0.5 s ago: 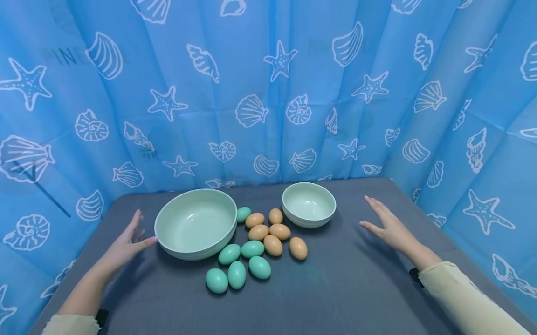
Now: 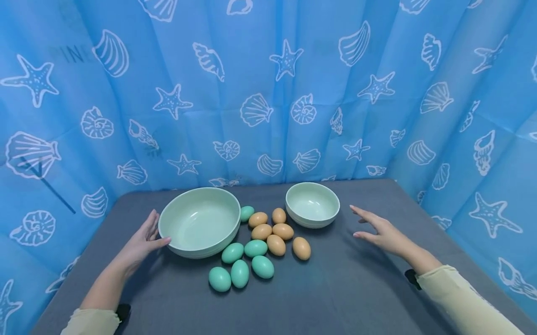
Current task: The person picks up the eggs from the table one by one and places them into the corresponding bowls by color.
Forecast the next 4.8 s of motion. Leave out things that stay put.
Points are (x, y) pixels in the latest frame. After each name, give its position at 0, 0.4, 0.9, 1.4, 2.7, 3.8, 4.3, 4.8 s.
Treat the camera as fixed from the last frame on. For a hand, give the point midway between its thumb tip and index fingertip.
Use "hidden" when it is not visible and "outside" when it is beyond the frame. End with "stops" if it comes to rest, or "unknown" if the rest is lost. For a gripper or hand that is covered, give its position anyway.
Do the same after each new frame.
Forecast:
right hand: (357, 222) (346, 227) (333, 231) (322, 239) (303, 252) (304, 249) (304, 243) (298, 238)

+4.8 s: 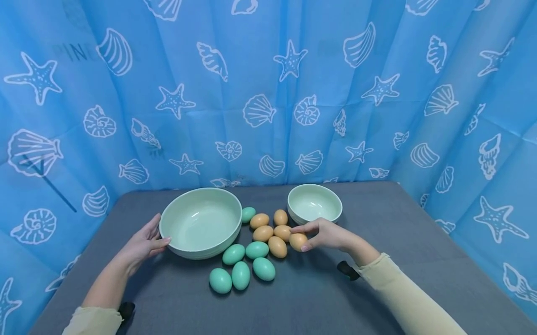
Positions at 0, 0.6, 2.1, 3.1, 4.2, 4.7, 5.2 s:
brown egg: (299, 242) (291, 238) (252, 223) (231, 218) (219, 218) (211, 221) (206, 225)
right hand: (300, 241) (291, 235) (255, 220) (233, 217) (220, 217) (212, 220) (208, 226)

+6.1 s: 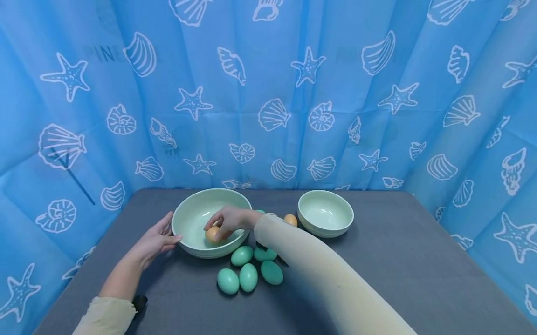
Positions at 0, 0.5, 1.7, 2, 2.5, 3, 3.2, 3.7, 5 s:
right hand: (215, 236) (213, 240) (219, 233) (225, 228) (241, 218) (261, 218) (268, 221) (286, 231) (290, 257)

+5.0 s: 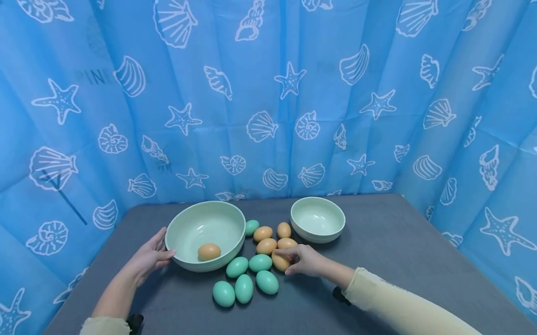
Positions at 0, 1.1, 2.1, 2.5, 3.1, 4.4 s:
brown egg: (281, 261) (283, 261) (260, 236) (245, 224) (224, 217) (210, 221)
right hand: (284, 263) (285, 262) (264, 234) (250, 223) (228, 215) (215, 221)

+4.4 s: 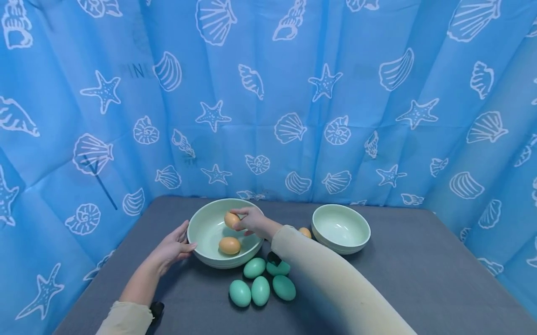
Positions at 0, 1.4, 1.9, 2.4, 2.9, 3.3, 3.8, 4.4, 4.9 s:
brown egg: (232, 220) (232, 230) stops
right hand: (236, 219) (240, 230) (245, 223) (262, 213) (281, 211) (296, 218) (306, 232) (311, 245) (313, 252)

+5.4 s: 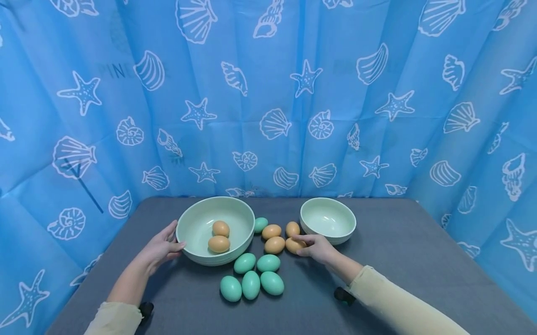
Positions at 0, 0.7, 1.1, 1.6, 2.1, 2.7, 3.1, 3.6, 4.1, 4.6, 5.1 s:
brown egg: (295, 245) (295, 245) (295, 246) (296, 246) (295, 243) (291, 239) (283, 237) (269, 231) (254, 224) (242, 221) (232, 222)
right hand: (300, 246) (299, 246) (299, 246) (299, 245) (299, 242) (295, 237) (288, 233) (274, 227) (260, 221) (247, 218) (236, 218)

